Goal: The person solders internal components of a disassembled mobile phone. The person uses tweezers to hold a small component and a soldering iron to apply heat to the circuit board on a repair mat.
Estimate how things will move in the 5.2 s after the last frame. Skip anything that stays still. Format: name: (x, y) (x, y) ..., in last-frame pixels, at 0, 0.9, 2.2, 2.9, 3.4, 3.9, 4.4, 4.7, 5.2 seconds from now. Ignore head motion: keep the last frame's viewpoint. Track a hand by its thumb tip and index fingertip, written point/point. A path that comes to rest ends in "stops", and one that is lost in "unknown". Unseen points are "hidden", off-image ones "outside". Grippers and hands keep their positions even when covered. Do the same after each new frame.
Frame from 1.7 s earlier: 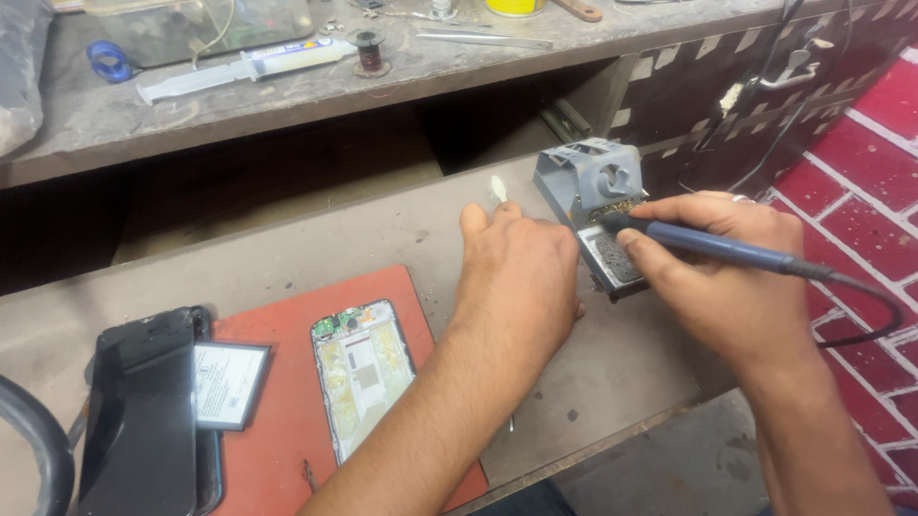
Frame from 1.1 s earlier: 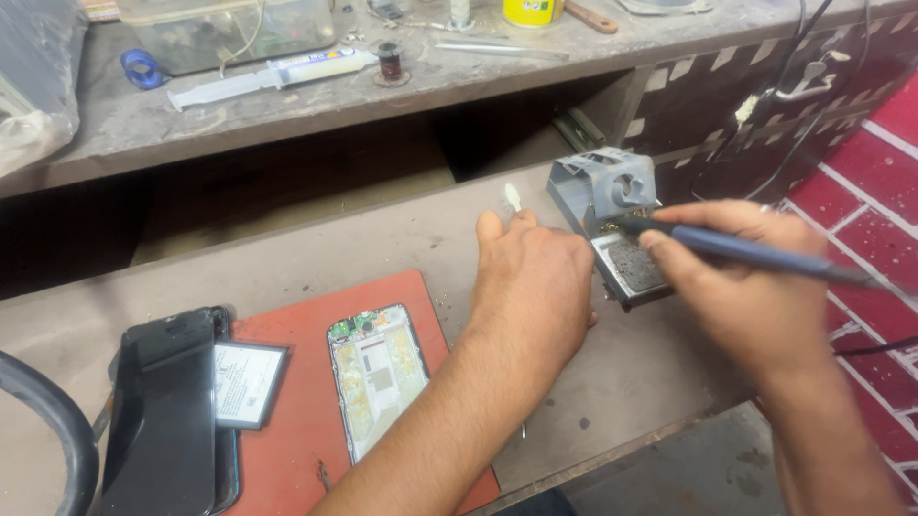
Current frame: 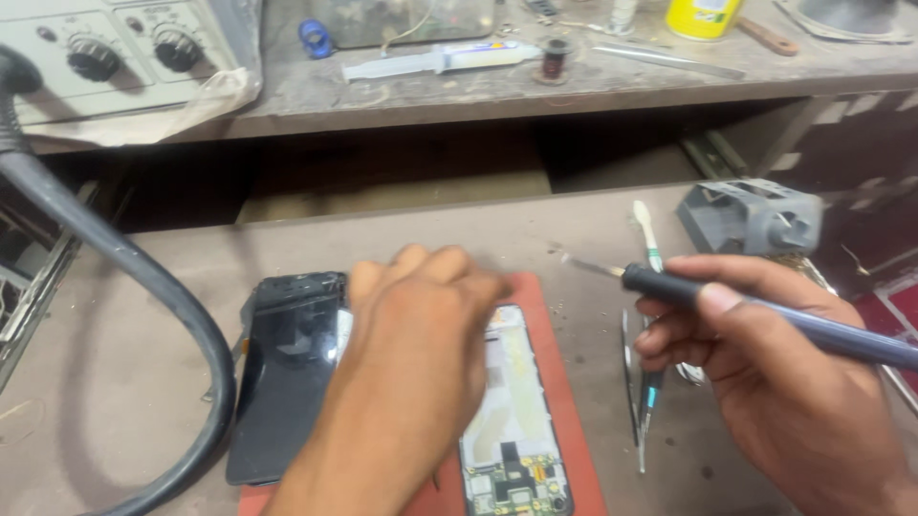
blue-handled soldering iron: (775, 318) (649, 278) (651, 276) (631, 301) (618, 315) (574, 370) (576, 388) (573, 401) (566, 406)
black and silver tweezers: (631, 387) (631, 387) (342, 408) (404, 344) (381, 340) (383, 334) (386, 337) (392, 340) (398, 336)
opened phone chassis with circuit boards: (509, 409) (509, 409) (509, 409) (509, 409) (509, 409) (509, 409) (452, 418) (449, 421) (448, 425)
left hand: (470, 322)/(508, 294) (529, 406)/(515, 379) (350, 418)/(339, 399) (424, 341)/(401, 322) (406, 333)/(389, 326) (406, 329)/(390, 319) (416, 336)/(399, 326) (421, 340)/(400, 328) (425, 339)/(409, 330)
right hand: (724, 302)/(672, 272) (586, 270)/(575, 254) (619, 275)/(586, 258) (522, 309)/(511, 291) (511, 300)/(490, 269) (488, 342)/(472, 300) (501, 379)/(500, 319) (500, 383)/(520, 327) (495, 389)/(513, 332)

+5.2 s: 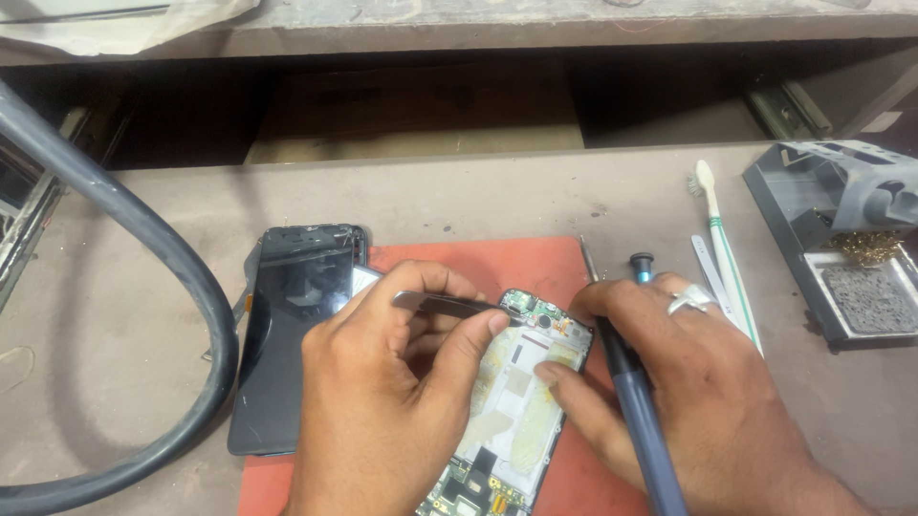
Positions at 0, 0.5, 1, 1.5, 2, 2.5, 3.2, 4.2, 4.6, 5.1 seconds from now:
blue-handled soldering iron: (638, 404) (672, 394) (627, 410) (667, 391) (671, 391) (667, 388) (687, 384) (757, 375) (737, 409) (712, 416)
black and silver tweezers: (452, 305) (443, 311) (444, 317) (444, 313) (440, 307) (431, 308) (439, 301) (434, 298) (433, 300) (430, 305)
left hand: (493, 312)/(474, 301) (485, 319)/(466, 300) (484, 323)/(466, 306) (486, 318)/(467, 303) (482, 316)/(464, 303) (472, 322)/(455, 302) (479, 311)/(459, 298) (476, 305)/(456, 300) stops
right hand: (556, 374)/(582, 315) (604, 340)/(614, 288) (557, 353)/(547, 319) (591, 331)/(587, 293) (592, 333)/(589, 294) (589, 333)/(587, 302) (586, 325)/(588, 284) (653, 335)/(640, 308) (627, 383)/(629, 340) (611, 391)/(604, 351)

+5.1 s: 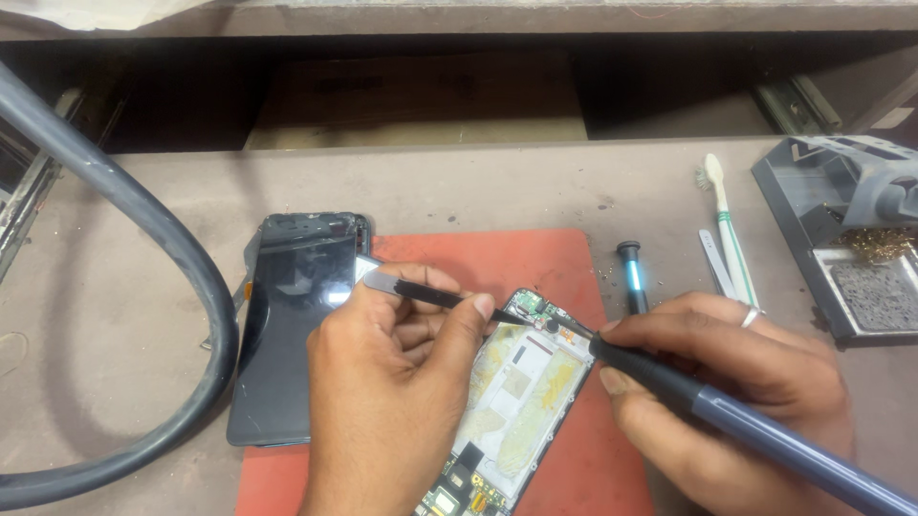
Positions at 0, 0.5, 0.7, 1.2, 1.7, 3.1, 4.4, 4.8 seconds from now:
right hand: (620, 385)/(614, 345) (620, 375)/(630, 320) (613, 388)/(615, 335) (606, 381)/(609, 335) (603, 382)/(610, 337) (603, 382)/(608, 334) (603, 384)/(607, 336) (598, 387)/(594, 356)

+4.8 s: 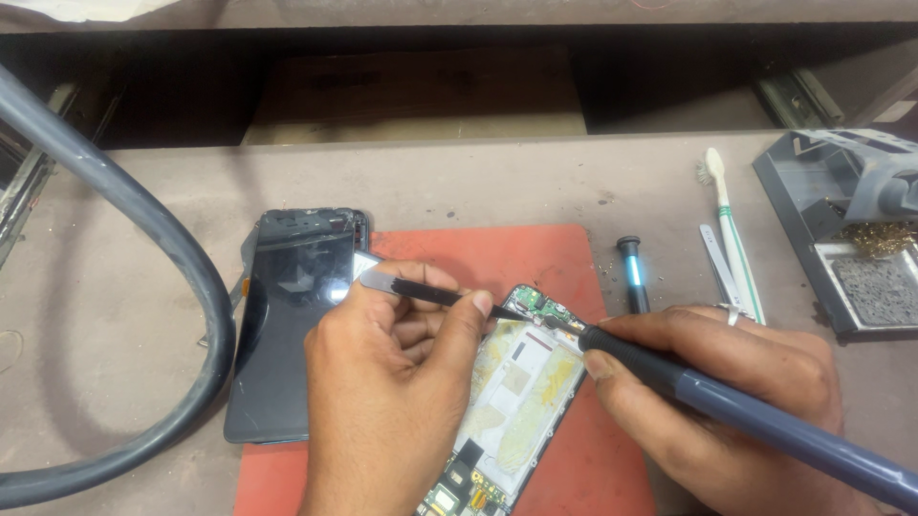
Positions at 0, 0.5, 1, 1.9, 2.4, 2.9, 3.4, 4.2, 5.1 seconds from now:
right hand: (596, 382)/(592, 351) (605, 375)/(610, 334) (601, 370)/(607, 327) (598, 371)/(604, 333) (601, 370)/(604, 326) (595, 378)/(600, 350) (603, 376)/(608, 330) (598, 363)/(603, 323) (604, 364)/(610, 324)

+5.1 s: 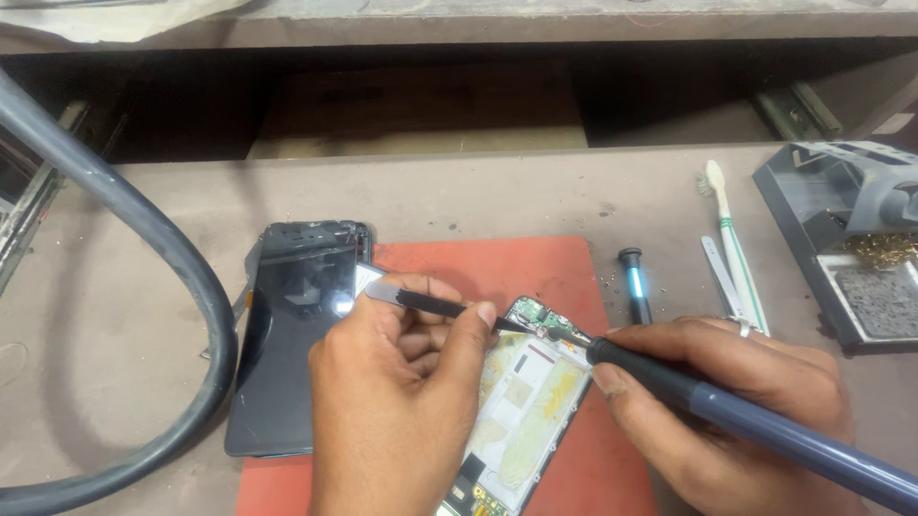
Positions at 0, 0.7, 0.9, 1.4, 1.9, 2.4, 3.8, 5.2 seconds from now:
left hand: (483, 306)/(465, 310) (478, 307)/(458, 303) (479, 305)/(461, 303) (485, 306)/(468, 306) (482, 303)/(461, 303) (473, 301)/(453, 297) stops

